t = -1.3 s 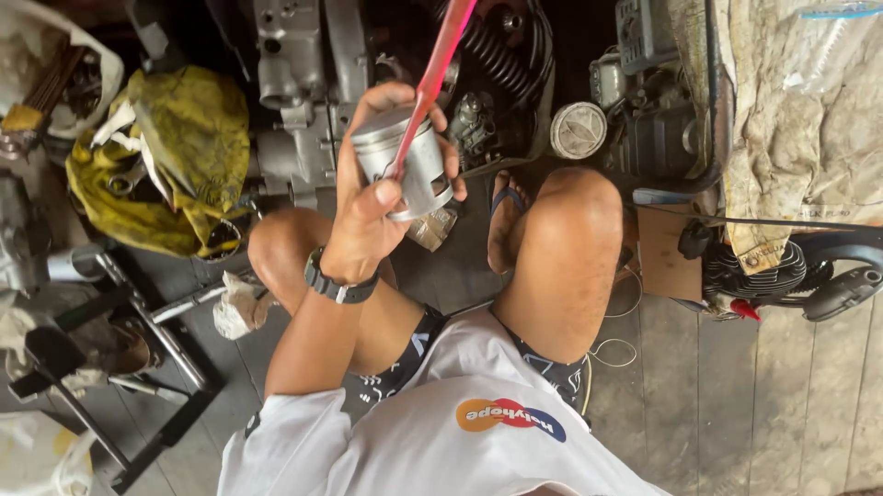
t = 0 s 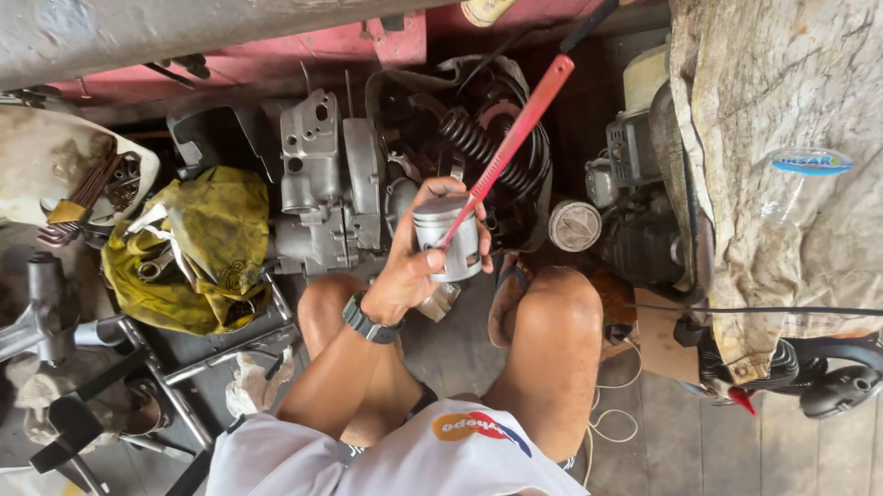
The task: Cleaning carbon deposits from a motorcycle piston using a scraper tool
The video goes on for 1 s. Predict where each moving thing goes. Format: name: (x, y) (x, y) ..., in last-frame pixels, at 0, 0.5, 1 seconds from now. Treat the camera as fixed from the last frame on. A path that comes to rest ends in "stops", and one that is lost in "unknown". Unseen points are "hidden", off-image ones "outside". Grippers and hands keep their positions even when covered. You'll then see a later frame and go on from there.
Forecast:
red plastic-handled scraper tool: (508, 147) (513, 165) (514, 178)

